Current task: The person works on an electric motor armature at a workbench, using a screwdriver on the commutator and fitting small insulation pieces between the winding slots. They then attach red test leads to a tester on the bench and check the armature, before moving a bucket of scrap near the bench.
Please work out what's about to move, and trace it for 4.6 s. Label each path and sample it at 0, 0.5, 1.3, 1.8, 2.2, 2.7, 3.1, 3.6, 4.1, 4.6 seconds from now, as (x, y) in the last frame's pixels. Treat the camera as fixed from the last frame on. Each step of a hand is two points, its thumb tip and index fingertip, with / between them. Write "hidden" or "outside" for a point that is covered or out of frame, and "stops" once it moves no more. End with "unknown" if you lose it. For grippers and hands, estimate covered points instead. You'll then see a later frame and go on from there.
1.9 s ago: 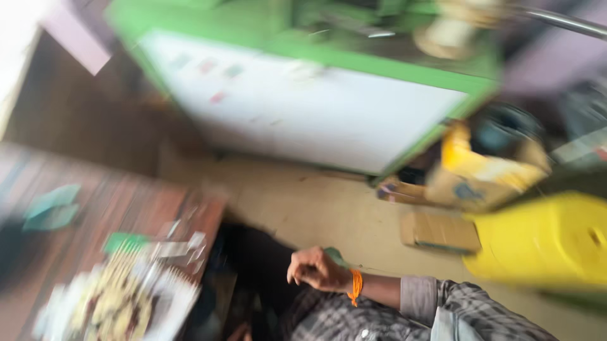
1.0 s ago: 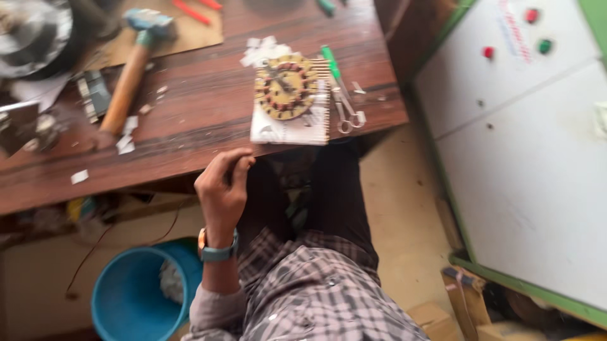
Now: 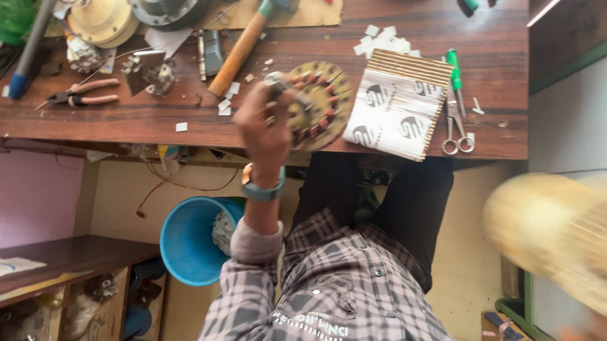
round motor armature with copper windings and steel shaft: (311, 106) (162, 150) (306, 61) (315, 64) (316, 70) (323, 75) (327, 88) (323, 91) stops
cream plastic spool: (555, 237) (307, 93) (307, 93) (307, 93) (307, 93) (324, 114) (314, 130) (301, 133) stops
left hand: (288, 89)/(289, 83) (125, 152)/(139, 143) (302, 48)/(297, 33) (311, 51)/(300, 36) (289, 35)/(302, 23) (283, 91)/(284, 77) (312, 120)/(300, 101) (303, 101)/(303, 99) (300, 176)/(297, 173) (291, 121)/(286, 111)
right hand: outside/(606, 199) (350, 97)/(351, 82) (470, 183)/(464, 178) (466, 189)/(461, 183) (499, 202)/(495, 195) (470, 197)/(465, 191) (452, 195)/(447, 189) (451, 204)/(446, 196) (320, 164)/(321, 145) (430, 125)/(417, 123)

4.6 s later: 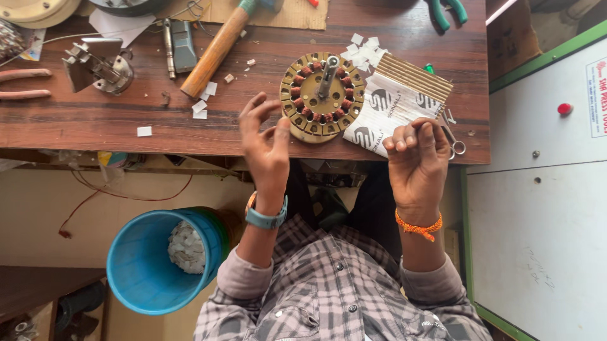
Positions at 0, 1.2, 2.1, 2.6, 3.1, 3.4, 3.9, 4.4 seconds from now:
left hand: (284, 121)/(279, 111) (334, 129)/(334, 105) (352, 120)/(341, 100) (346, 125)/(334, 99) (346, 120)/(338, 105) (344, 119)/(338, 105) (349, 122)/(340, 103) (346, 116)/(342, 105)
right hand: (429, 128)/(416, 125) (373, 129)/(373, 128) (407, 93)/(399, 91) (369, 102)/(371, 100) (360, 97)/(365, 93) (360, 95)/(366, 92) (361, 95)/(367, 94) (362, 100)/(368, 97)

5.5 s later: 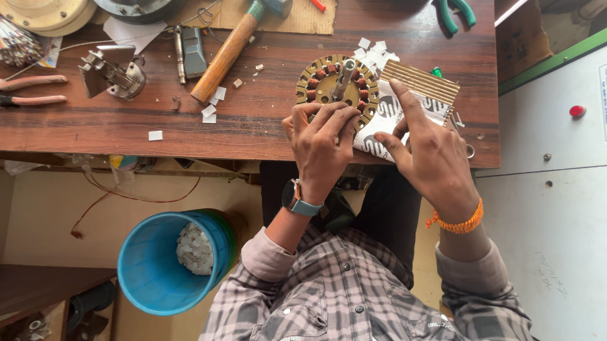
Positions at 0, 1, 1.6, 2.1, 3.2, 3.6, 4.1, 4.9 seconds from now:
left hand: (356, 119)/(355, 109) (358, 119)/(354, 111) (373, 139)/(370, 98) (367, 135)/(362, 131) (362, 128)/(357, 109) (360, 132)/(354, 108) (357, 142)/(352, 107) (360, 131)/(360, 116)
right hand: (376, 141)/(395, 80) (359, 121)/(361, 108) (390, 122)/(391, 118) (377, 141)/(381, 135) (397, 113)/(403, 117) (387, 122)/(392, 117) (386, 124)/(387, 117) (375, 126)/(374, 114)

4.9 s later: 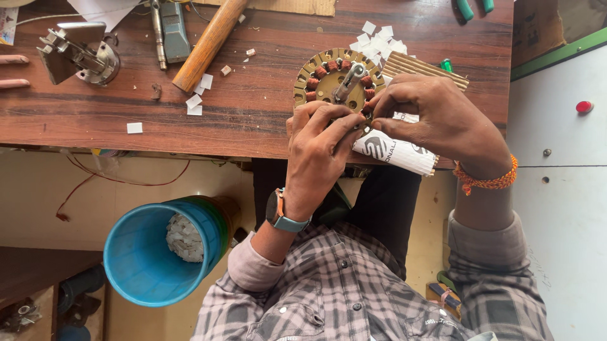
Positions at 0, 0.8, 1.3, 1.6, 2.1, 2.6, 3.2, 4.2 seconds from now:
right hand: (376, 128)/(375, 113) (372, 122)/(372, 107) (399, 147)/(401, 118) (385, 187)/(360, 144) (386, 147)/(385, 105) (393, 147)/(396, 111) (379, 170)/(365, 135) (389, 170)/(392, 151)

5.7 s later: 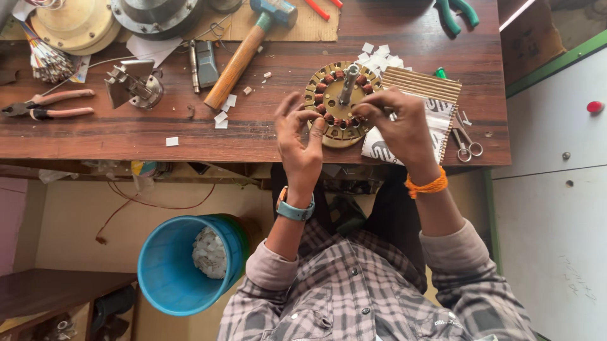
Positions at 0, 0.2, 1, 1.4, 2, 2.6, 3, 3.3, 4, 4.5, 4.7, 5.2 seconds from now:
left hand: (321, 120)/(317, 116) (315, 106)/(309, 100) (336, 124)/(338, 120) (367, 137)/(366, 125) (363, 125)/(359, 117) (354, 134)/(339, 94) (356, 133)/(349, 109) (359, 133)/(351, 109) (362, 129)/(355, 108) (364, 122)/(361, 109) stops
right hand: (358, 109)/(356, 106) (418, 107)/(407, 107) (386, 139)/(389, 134) (426, 131)/(427, 132) (409, 89)/(417, 96) (375, 116)/(378, 104) (380, 119)/(376, 102) (386, 120)/(381, 104) (381, 115)/(375, 98) (376, 115)/(371, 97) (376, 115)/(373, 98) (375, 117)/(370, 102)

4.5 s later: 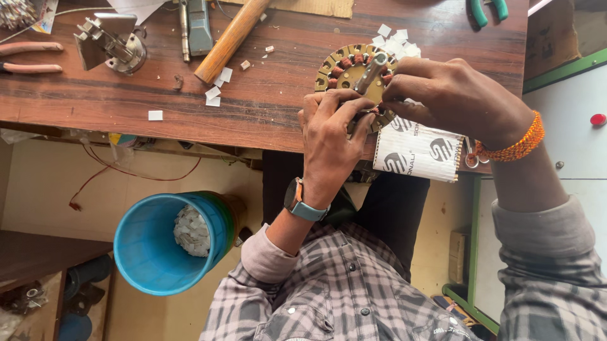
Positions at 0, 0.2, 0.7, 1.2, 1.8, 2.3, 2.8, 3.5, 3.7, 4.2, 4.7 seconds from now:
right hand: (387, 112)/(384, 91) (387, 110)/(387, 91) (385, 112)/(382, 95) (399, 140)/(395, 92) (409, 109)/(422, 85) (402, 151)/(399, 119) (388, 178)/(370, 138) (387, 177)/(371, 142) (418, 124)/(430, 83) (391, 174)/(389, 153) (395, 153)/(385, 110)

